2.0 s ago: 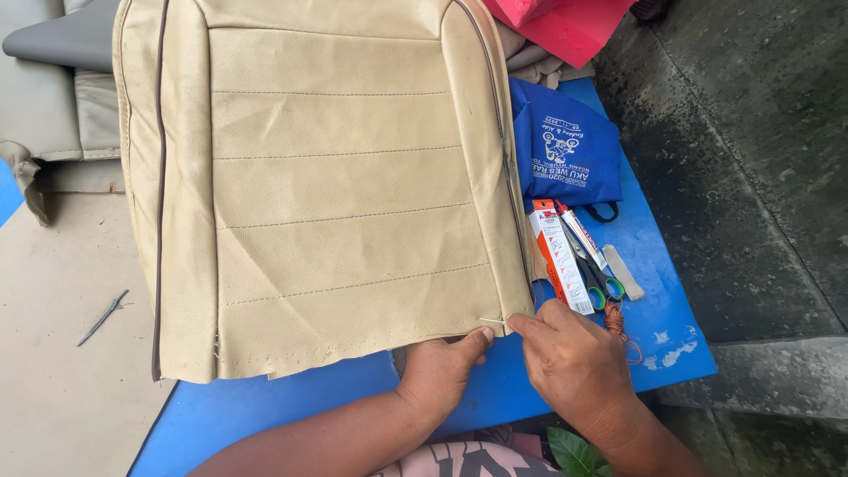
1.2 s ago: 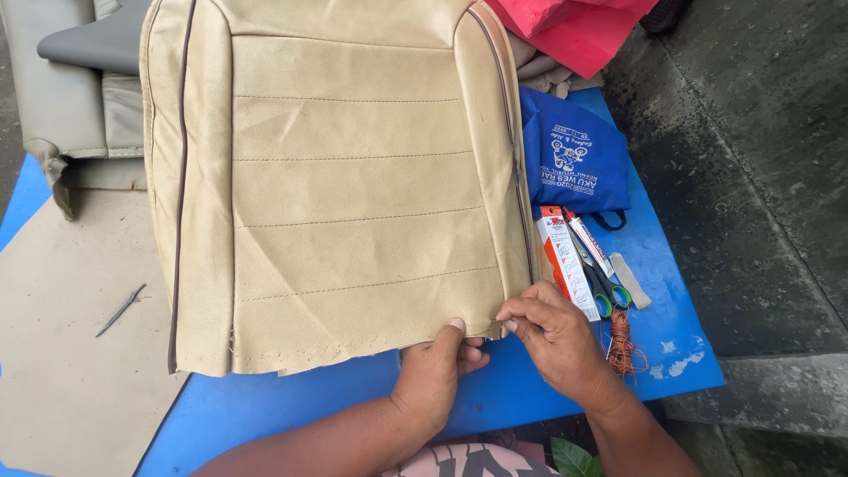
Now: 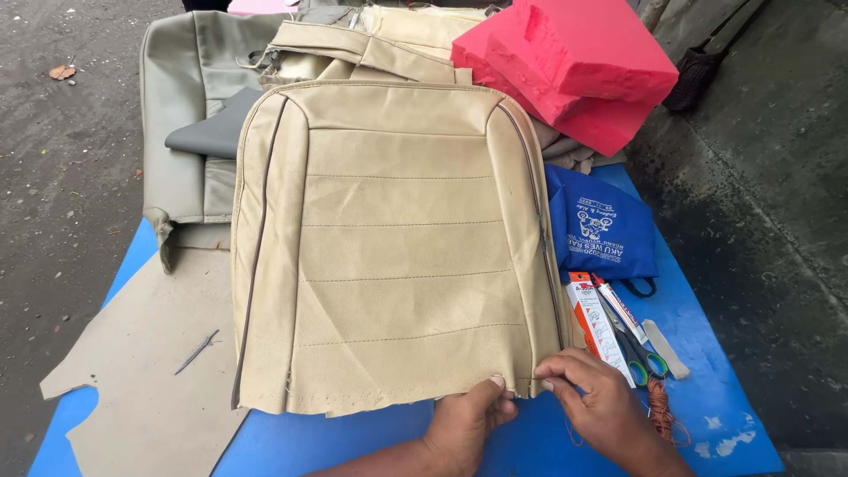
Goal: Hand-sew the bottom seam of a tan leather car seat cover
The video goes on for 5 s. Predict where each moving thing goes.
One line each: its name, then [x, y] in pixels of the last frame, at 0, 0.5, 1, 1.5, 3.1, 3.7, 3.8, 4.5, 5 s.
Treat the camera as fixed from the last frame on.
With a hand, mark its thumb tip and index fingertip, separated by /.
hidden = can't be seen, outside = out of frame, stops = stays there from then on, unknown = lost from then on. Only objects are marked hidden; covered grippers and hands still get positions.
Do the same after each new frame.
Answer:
tan leather car seat cover: [398, 245] [396, 238] [400, 243] [393, 239] [391, 230] stops
sewing needle with orange thread: [533, 379] [483, 378] [473, 366] [611, 352] hidden [515, 378] [516, 376] [504, 371] [503, 371]
left hand: [500, 376]/[505, 381] [507, 377]/[513, 363] [497, 379]/[510, 383] [497, 367]/[499, 365] [476, 364]/[491, 362] [500, 385]/[505, 388] [499, 384]/[505, 390] [489, 384]/[501, 386] [466, 374]/[487, 385]
right hand: [545, 378]/[538, 370] [497, 375]/[492, 371] [503, 373]/[487, 376] [623, 373]/[637, 341] unknown

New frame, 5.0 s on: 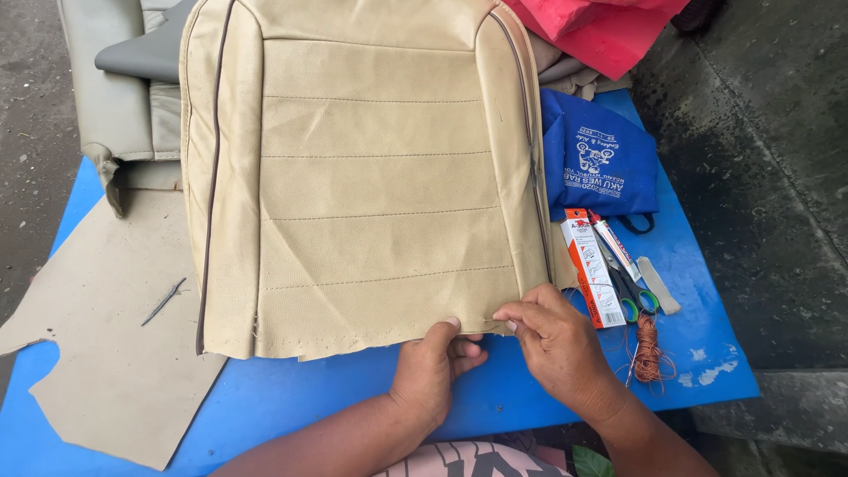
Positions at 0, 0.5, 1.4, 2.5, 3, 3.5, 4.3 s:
sewing needle with orange thread: [492, 319] [486, 321] [323, 411] [469, 313] [490, 320] [510, 327] [489, 328]
left hand: [454, 323]/[475, 333] [459, 321]/[473, 330] [470, 333]/[467, 332] [461, 321]/[473, 324] [456, 322]/[467, 317] [479, 333]/[485, 332] [479, 331]/[485, 333]
right hand: [515, 320]/[498, 316] [500, 323]/[497, 316] [377, 398]/[361, 404] [490, 322]/[488, 324] outside [541, 341]/[517, 314] [517, 332]/[496, 327]

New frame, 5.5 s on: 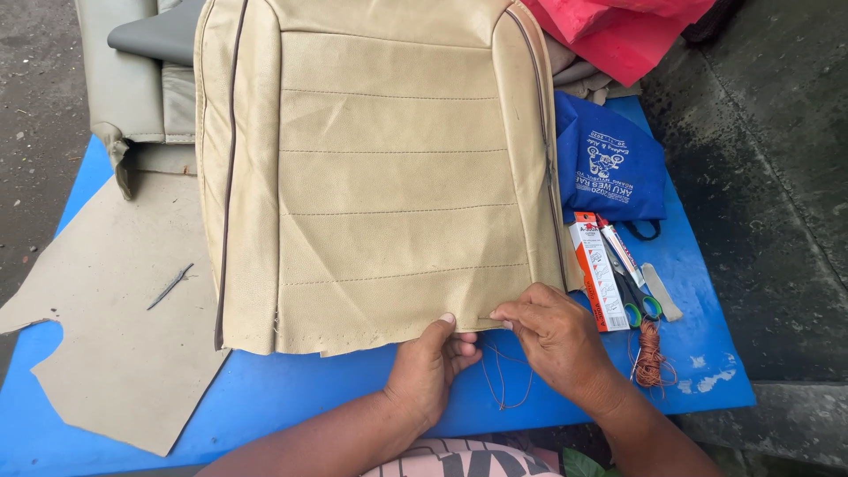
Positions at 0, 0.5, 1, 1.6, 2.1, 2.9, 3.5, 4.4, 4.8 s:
sewing needle with orange thread: [486, 319] [450, 318] [475, 318] [450, 320] [387, 338] [453, 335] [673, 355] [490, 292] [487, 293]
left hand: [450, 316]/[468, 329] [451, 314]/[465, 326] [452, 319]/[459, 329] [452, 318]/[460, 333] [458, 323]/[466, 333] [454, 318]/[469, 315] [448, 309]/[464, 309] [462, 326]/[467, 325] [460, 326]/[468, 334]
right hand: [509, 315]/[494, 314] [485, 316]/[477, 317] [493, 316]/[487, 312] [476, 320]/[473, 324] [404, 329]/[411, 333] [444, 361]/[462, 306] [738, 359]/[721, 349] [493, 298]/[493, 279] [494, 290]/[493, 284]

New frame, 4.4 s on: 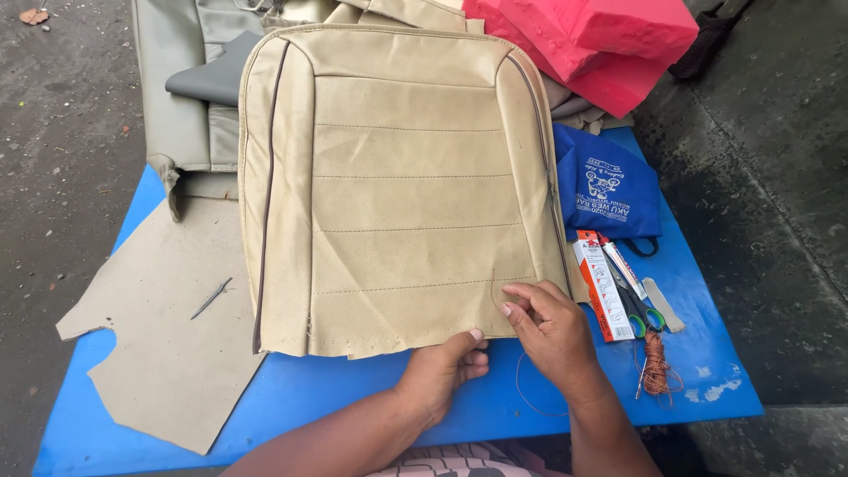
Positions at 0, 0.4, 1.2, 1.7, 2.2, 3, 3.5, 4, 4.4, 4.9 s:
sewing needle with orange thread: [502, 297] [500, 298] [508, 303] [490, 322] [484, 323] [468, 321] [484, 322] [473, 321] [482, 321] [444, 315]
left hand: [476, 331]/[481, 331] [475, 331]/[482, 339] [484, 336]/[489, 339] [478, 333]/[482, 342] [479, 333]/[483, 344] [476, 334]/[480, 342] [448, 332]/[473, 344] [448, 331]/[468, 341] [449, 328]/[469, 342] [455, 325]/[470, 337]
right hand: [505, 303]/[504, 286] [506, 296]/[505, 290] [511, 303]/[515, 285] [522, 323]/[501, 318] [519, 322]/[493, 317] [497, 322]/[475, 319] [507, 319]/[492, 318] [499, 312]/[483, 315] [506, 310]/[488, 313] [469, 321]/[471, 313]

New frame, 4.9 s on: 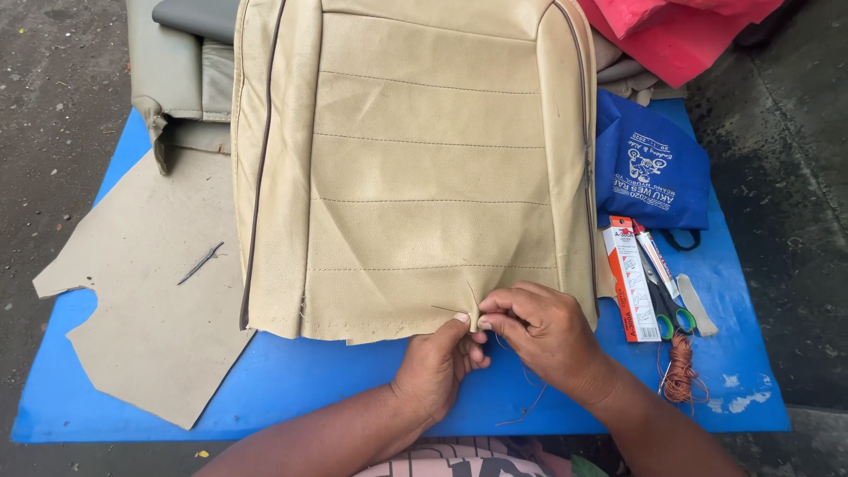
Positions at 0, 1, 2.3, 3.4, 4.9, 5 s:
sewing needle with orange thread: [454, 311] [762, 316] outside [489, 327] [479, 325] [489, 325]
left hand: [465, 317]/[480, 331] [465, 326]/[480, 330] [467, 319]/[475, 316] [475, 335]/[482, 342] [453, 325]/[464, 331] [451, 326]/[461, 330]
right hand: [482, 321]/[485, 311] [810, 325]/[778, 325] outside [528, 328]/[504, 322] [490, 323]/[487, 315] [510, 322]/[499, 318]

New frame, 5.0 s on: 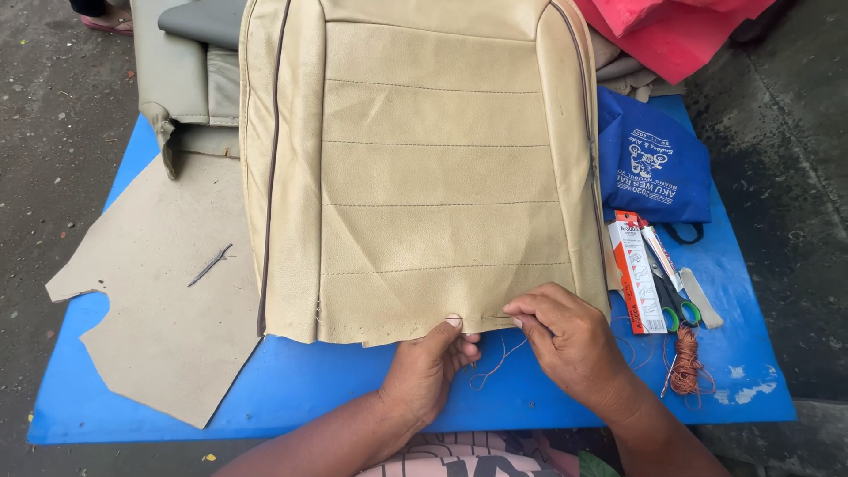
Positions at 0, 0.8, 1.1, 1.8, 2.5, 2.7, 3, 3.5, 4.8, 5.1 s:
sewing needle with orange thread: [496, 317] [498, 286] [835, 270] [605, 264] [476, 319] [479, 322] [483, 323] [482, 322] [472, 321] [469, 319]
left hand: [457, 319]/[467, 323] [466, 320]/[469, 304] [458, 323]/[471, 316] [457, 322]/[463, 319] [471, 331]/[475, 334] [470, 330]/[478, 336] [470, 331]/[476, 334] [469, 330]/[476, 337] [436, 323]/[457, 339] [436, 320]/[455, 334]
right hand: [516, 314]/[505, 310] [521, 279]/[502, 284] outside/[835, 263] [613, 264]/[615, 269] [517, 326]/[492, 312] [523, 328]/[493, 320] [524, 330]/[495, 321] [526, 326]/[499, 319] [498, 312]/[478, 313] [494, 313]/[476, 313]

